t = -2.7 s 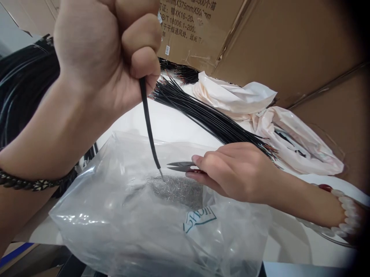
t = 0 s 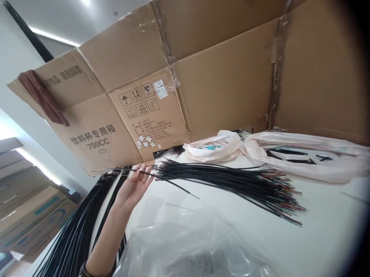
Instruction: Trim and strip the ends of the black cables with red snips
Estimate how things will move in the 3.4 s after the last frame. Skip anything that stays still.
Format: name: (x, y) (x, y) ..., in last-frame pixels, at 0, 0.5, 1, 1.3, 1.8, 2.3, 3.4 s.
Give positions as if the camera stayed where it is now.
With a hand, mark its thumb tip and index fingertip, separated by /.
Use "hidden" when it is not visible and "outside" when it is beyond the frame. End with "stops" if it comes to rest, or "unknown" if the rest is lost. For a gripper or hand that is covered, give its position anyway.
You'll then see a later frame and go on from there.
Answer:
black cable: (146, 173) (149, 180) (138, 175) (152, 170) (146, 175) (169, 189) (160, 189)
red snips: hidden hidden (211, 146) (201, 159) (184, 180) (180, 207) (206, 158)
left hand: (140, 171)/(141, 165) (147, 174)/(153, 175) (141, 168)/(144, 168) (140, 169)/(139, 168) (148, 174)/(143, 186) (168, 193)/(173, 193) (154, 191)/(164, 201)

